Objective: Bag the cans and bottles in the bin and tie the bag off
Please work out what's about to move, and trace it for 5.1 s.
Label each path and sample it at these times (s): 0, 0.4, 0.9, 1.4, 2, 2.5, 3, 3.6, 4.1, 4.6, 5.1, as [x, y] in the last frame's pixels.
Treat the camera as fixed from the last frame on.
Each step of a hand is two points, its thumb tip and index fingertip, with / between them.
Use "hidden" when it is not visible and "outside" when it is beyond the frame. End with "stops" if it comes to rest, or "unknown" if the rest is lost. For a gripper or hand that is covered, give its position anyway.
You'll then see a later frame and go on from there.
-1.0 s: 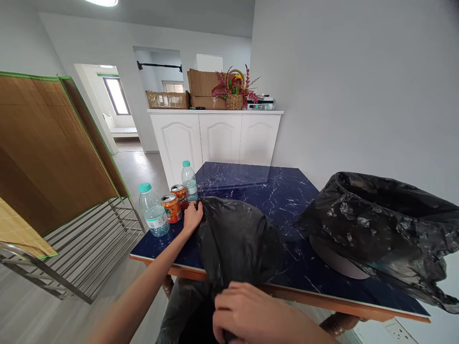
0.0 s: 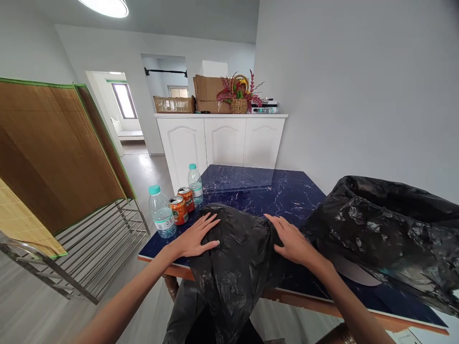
empty black plastic bag: [235, 256] [240, 252] [233, 255] [240, 247] [240, 243] [251, 240] [236, 239] [251, 250] [253, 246] [256, 251] [260, 243]
left hand: [217, 245]/[221, 221] [217, 247]/[222, 224] [224, 226]/[224, 216] [218, 235]/[221, 226] [205, 230]/[201, 244] [217, 241]/[227, 227] [198, 269]/[205, 233] [230, 262]/[239, 242] [248, 270]/[255, 247] [240, 249]/[240, 241] [249, 247]/[263, 237]
right hand: [278, 239]/[267, 216] [285, 213]/[281, 210] [240, 243]/[239, 220] [258, 297]/[238, 272] [272, 262]/[269, 231] [231, 230]/[233, 214] [255, 218]/[256, 209] [239, 241]/[237, 229] [250, 287]/[248, 244] [276, 255]/[276, 243] [254, 258]/[254, 237]

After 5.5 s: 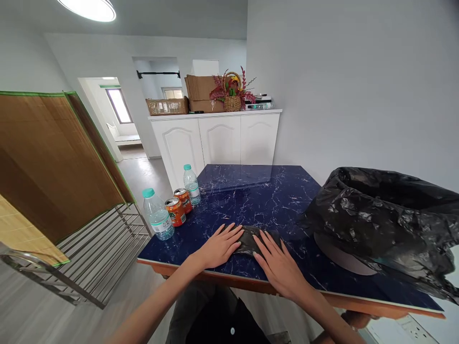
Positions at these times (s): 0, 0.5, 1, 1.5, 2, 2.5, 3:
empty black plastic bag: [250, 241] [252, 245] [255, 238] [291, 197] [307, 202] [312, 202] [314, 202]
left hand: [239, 246]/[247, 232] [214, 237]/[218, 229] [211, 238]/[214, 239] stops
right hand: [254, 256]/[252, 236] [282, 242]/[284, 238] [270, 232]/[274, 227] [298, 187]/[308, 185] [274, 198]/[285, 194] [275, 203]/[286, 199] [254, 236]/[261, 221]

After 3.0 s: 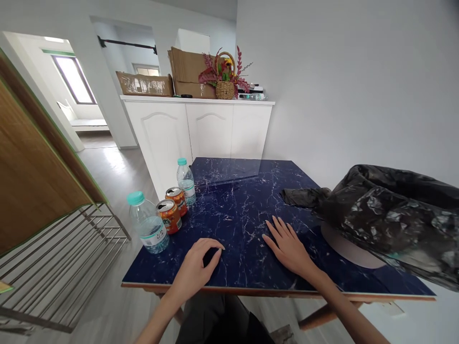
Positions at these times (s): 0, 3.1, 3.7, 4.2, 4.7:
black bin liner bag: [394, 215] [298, 212] [283, 217] [286, 216] [286, 216]
mauve plastic waste bin: [355, 247] [287, 243] [277, 241] stops
clear bottle with teal cap: [148, 225] [148, 225] [148, 225] [146, 229] [166, 152]
left hand: [220, 251]/[225, 250] [220, 248]/[222, 250] [169, 236]/[163, 228] [147, 212]/[123, 197] unknown
right hand: [264, 239]/[266, 221] [320, 236]/[302, 222] [300, 246]/[291, 239] stops

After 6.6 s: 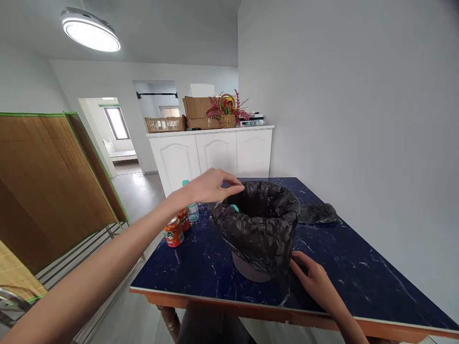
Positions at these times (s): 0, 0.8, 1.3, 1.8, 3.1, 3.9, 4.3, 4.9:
clear bottle with teal cap: [191, 204] [191, 204] [191, 206] [182, 139] [259, 216] [259, 216] [259, 216] hidden
orange soda can: [183, 221] [183, 221] [183, 221] [183, 221] [183, 221] [180, 193] [239, 184] [254, 211]
left hand: [245, 189]/[243, 191] [185, 186]/[178, 179] [201, 190]/[197, 184] [175, 133]/[149, 116] [218, 174]/[219, 171] [180, 191]/[175, 178] [239, 191]/[240, 158] [178, 233]/[178, 219]

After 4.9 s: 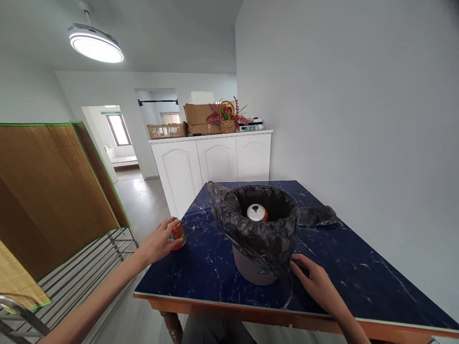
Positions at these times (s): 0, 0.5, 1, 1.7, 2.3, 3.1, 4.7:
black bin liner bag: [257, 229] [257, 229] [257, 229] [256, 228] [264, 196] [264, 178] [207, 111]
orange soda can: [175, 234] [180, 216] [262, 196] [259, 205] [259, 205] [266, 190] [228, 146]
left hand: [182, 236]/[182, 223] [181, 215]/[173, 201] [260, 199]/[254, 180] [222, 187]/[224, 200] [226, 156]/[215, 163] [218, 137]/[219, 140] outside
right hand: [289, 261]/[284, 259] [289, 261]/[284, 259] [289, 261]/[284, 259] [303, 224]/[291, 232] [308, 169]/[318, 167] [304, 127]/[297, 128] [289, 14]/[297, 29]

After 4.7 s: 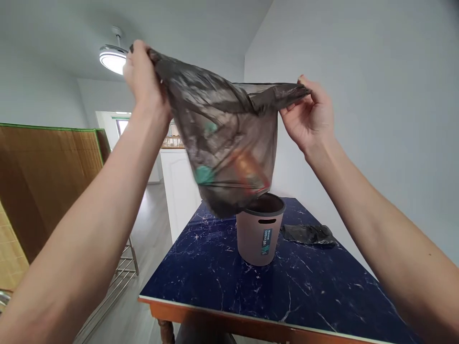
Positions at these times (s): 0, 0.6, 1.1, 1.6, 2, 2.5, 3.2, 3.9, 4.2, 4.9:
black bin liner bag: [229, 139] [178, 252] [199, 250] [206, 256] [206, 261] [206, 268] [211, 284] [210, 276] [209, 277] [209, 273]
clear bottle with teal cap: [215, 177] [144, 288] [177, 278] [181, 285] hidden hidden hidden hidden hidden hidden
clear bottle with teal cap: [219, 139] [203, 190] [189, 234] [187, 236] hidden hidden hidden hidden hidden hidden
orange soda can: [250, 170] [188, 279] [211, 277] [230, 283] [231, 278] [229, 285] [233, 284] [236, 283] [232, 291] hidden
right hand: [296, 81]/[302, 90] [258, 186]/[257, 176] [277, 210]/[275, 206] [286, 218]/[290, 229] [268, 200]/[274, 212] [237, 227]/[237, 235] [230, 247]/[228, 255] [215, 222]/[215, 230] [216, 249]/[214, 234] [241, 225]/[237, 231]

